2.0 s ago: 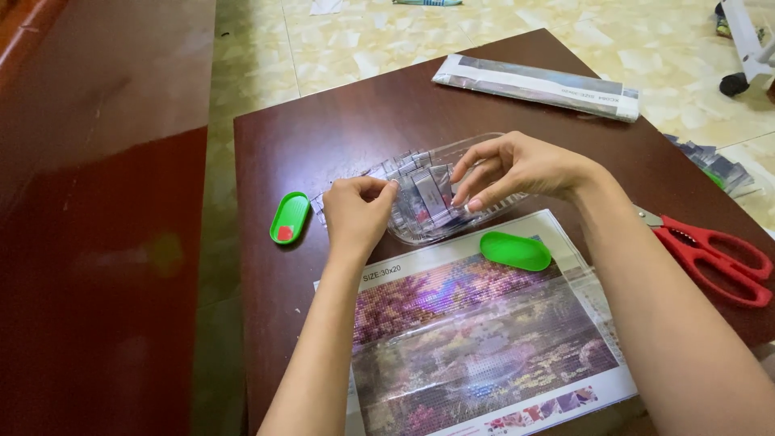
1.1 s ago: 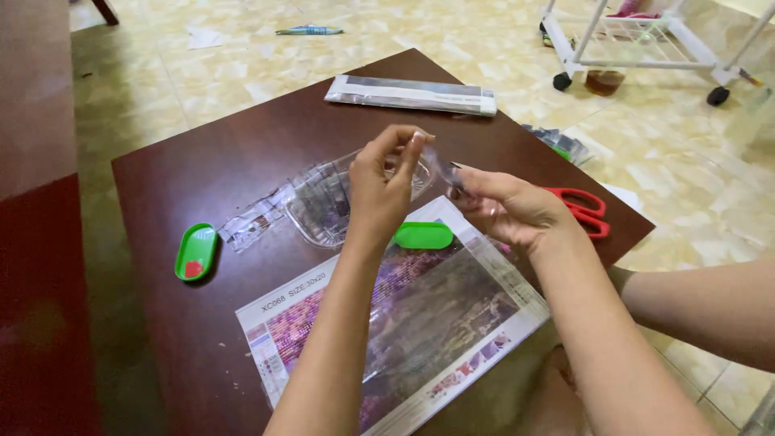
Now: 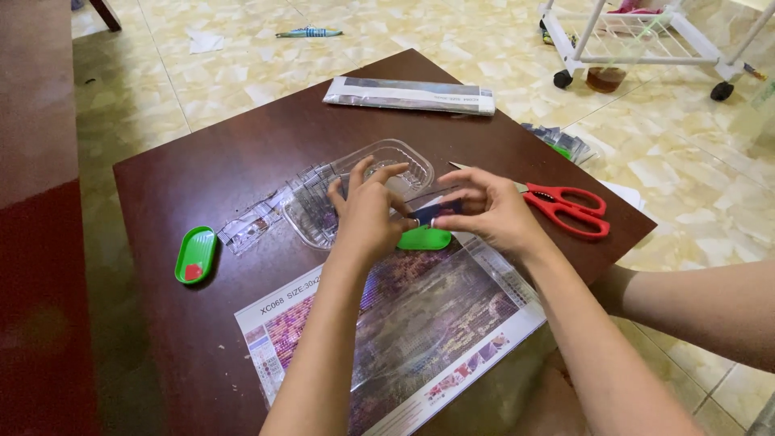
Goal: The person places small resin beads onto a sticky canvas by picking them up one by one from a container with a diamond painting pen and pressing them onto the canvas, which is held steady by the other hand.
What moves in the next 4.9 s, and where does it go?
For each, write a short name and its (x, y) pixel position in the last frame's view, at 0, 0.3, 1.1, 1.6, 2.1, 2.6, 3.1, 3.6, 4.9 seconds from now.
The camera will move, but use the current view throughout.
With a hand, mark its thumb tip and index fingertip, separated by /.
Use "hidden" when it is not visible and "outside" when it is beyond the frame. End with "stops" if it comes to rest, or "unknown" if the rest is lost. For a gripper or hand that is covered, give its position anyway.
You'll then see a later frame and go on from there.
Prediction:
small plastic bead packet: (436, 211) (435, 210) (437, 209) (439, 210) (439, 209) (440, 211) (442, 210) (441, 209) (417, 181)
left hand: (413, 229)/(413, 220) (413, 229)/(411, 219) (417, 228)/(416, 219) (417, 228)/(417, 220) (417, 229)/(416, 221) (418, 230)/(417, 221) (419, 229)/(417, 221) (419, 228)/(418, 221) (406, 189)/(414, 140)
right hand: (435, 228)/(438, 178) (435, 229)/(435, 187) (437, 227)/(438, 188) (437, 227)/(435, 191) (438, 227)/(437, 193) (439, 229)/(439, 195) (441, 228)/(441, 196) (439, 229)/(439, 195) (440, 193)/(431, 189)

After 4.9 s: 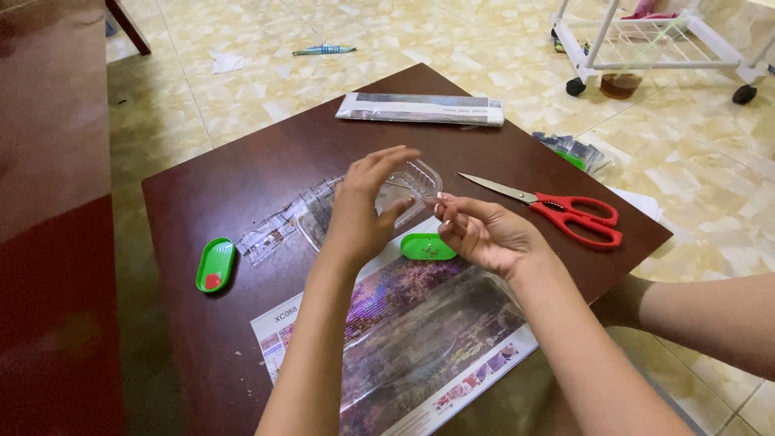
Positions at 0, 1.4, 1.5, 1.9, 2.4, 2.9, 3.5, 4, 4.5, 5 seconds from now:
pink diamond painting pen: hidden (484, 207) (487, 204) (505, 156) (454, 214) (421, 226) (414, 242) (439, 249) (414, 278) (409, 274)
green oval bead tray: (429, 247) (429, 247) (429, 247) (429, 247) (429, 247) (429, 247) (392, 251) (409, 256) (389, 283) (392, 276)
diamond painting canvas: (406, 333) (406, 333) (406, 333) (406, 333) (406, 333) (406, 333) (373, 340) (359, 341) (349, 352) (347, 353)
small plastic bead packet: (421, 194) hidden hidden hidden (344, 216) (359, 215) stops
left hand: (412, 200)/(419, 154) (410, 211)/(393, 214) (410, 203)/(384, 218) (406, 241)/(361, 234) (339, 227)/(326, 193) (325, 271)/(320, 245) (405, 320)/(372, 283) (380, 322)/(353, 284) (374, 329)/(346, 293) (376, 331)/(353, 299)
right hand: (446, 204)/(439, 200) (491, 211)/(498, 217) (495, 210)/(499, 219) (509, 158)/(511, 162) (466, 221)/(443, 227) (423, 252)/(409, 205) (401, 277)/(403, 233) (424, 280)/(422, 244) (402, 304)/(399, 270) (403, 295)/(392, 262)

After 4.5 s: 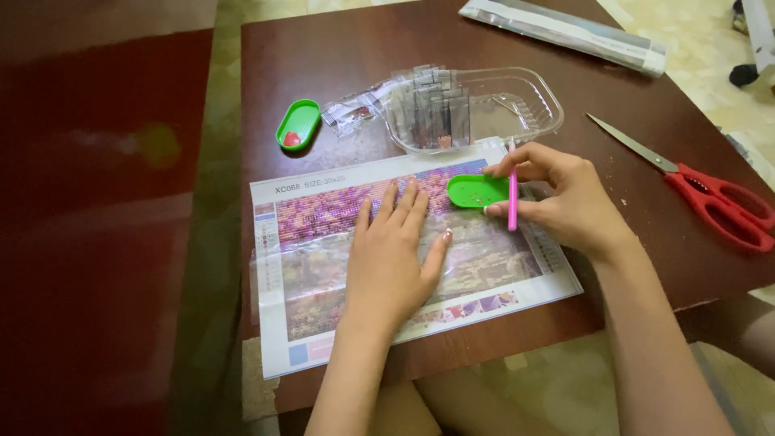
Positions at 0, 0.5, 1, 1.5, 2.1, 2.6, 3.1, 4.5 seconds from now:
pink diamond painting pen: (512, 194) (505, 190) (538, 155) (529, 158) (533, 154) (479, 161) (472, 164) (469, 165)
right hand: (487, 218)/(498, 180) (489, 212)/(491, 171) (507, 139)/(497, 146) (505, 146)/(504, 171) (509, 139)/(503, 163) (448, 153)/(451, 173) (444, 157)/(447, 175) (441, 163)/(446, 177)

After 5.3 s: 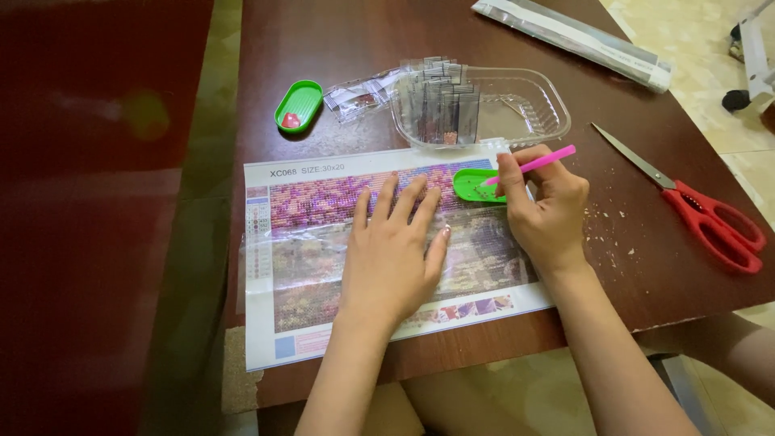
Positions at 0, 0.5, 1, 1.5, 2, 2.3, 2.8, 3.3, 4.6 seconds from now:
pink diamond painting pen: (530, 166) (528, 165) (499, 168) (491, 172) (496, 167) (558, 148) (541, 152) (551, 150) (550, 152)
right hand: (502, 153)/(500, 173) (499, 155)/(498, 174) (467, 158)/(467, 176) (464, 164)/(463, 185) (464, 156)/(464, 177) (535, 131)/(528, 153) (517, 137)/(513, 160) (526, 133)/(518, 158) (525, 134)/(518, 160)

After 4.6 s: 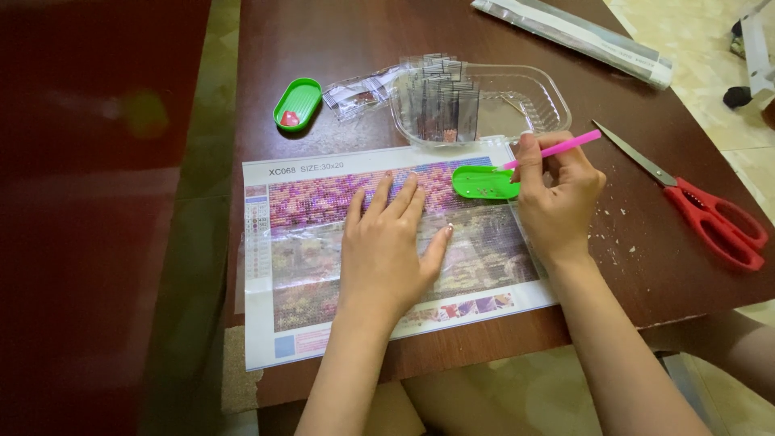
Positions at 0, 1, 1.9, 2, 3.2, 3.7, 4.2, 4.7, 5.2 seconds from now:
pink diamond painting pen: (551, 150) (482, 173) (479, 172) (479, 173) (540, 161) (542, 164) (547, 165) (481, 171) (475, 173)
right hand: (526, 132)/(519, 158) (451, 164)/(450, 184) (447, 166)/(449, 185) (448, 168)/(450, 184) (517, 142)/(500, 164) (518, 144)/(508, 176) (523, 147)/(511, 175) (451, 158)/(450, 186) (445, 166)/(446, 189)

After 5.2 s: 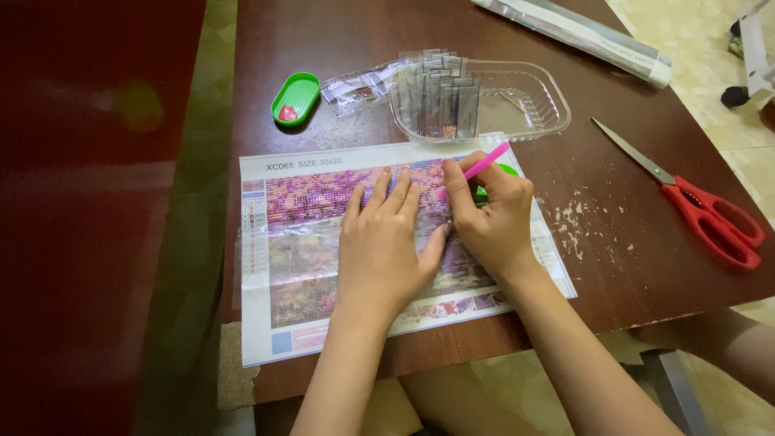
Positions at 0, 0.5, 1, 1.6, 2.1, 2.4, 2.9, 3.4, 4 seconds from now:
pink diamond painting pen: (475, 170) (485, 168) (540, 154) (541, 153) (472, 171) (470, 171) (478, 169) (470, 171) (469, 172)
right hand: (445, 162)/(445, 185) (455, 154)/(451, 180) (517, 136)/(507, 167) (519, 137)/(507, 166) (444, 162)/(443, 185) (442, 163)/(441, 186) (451, 158)/(447, 183) (441, 164)/(443, 185) (441, 165)/(440, 188)

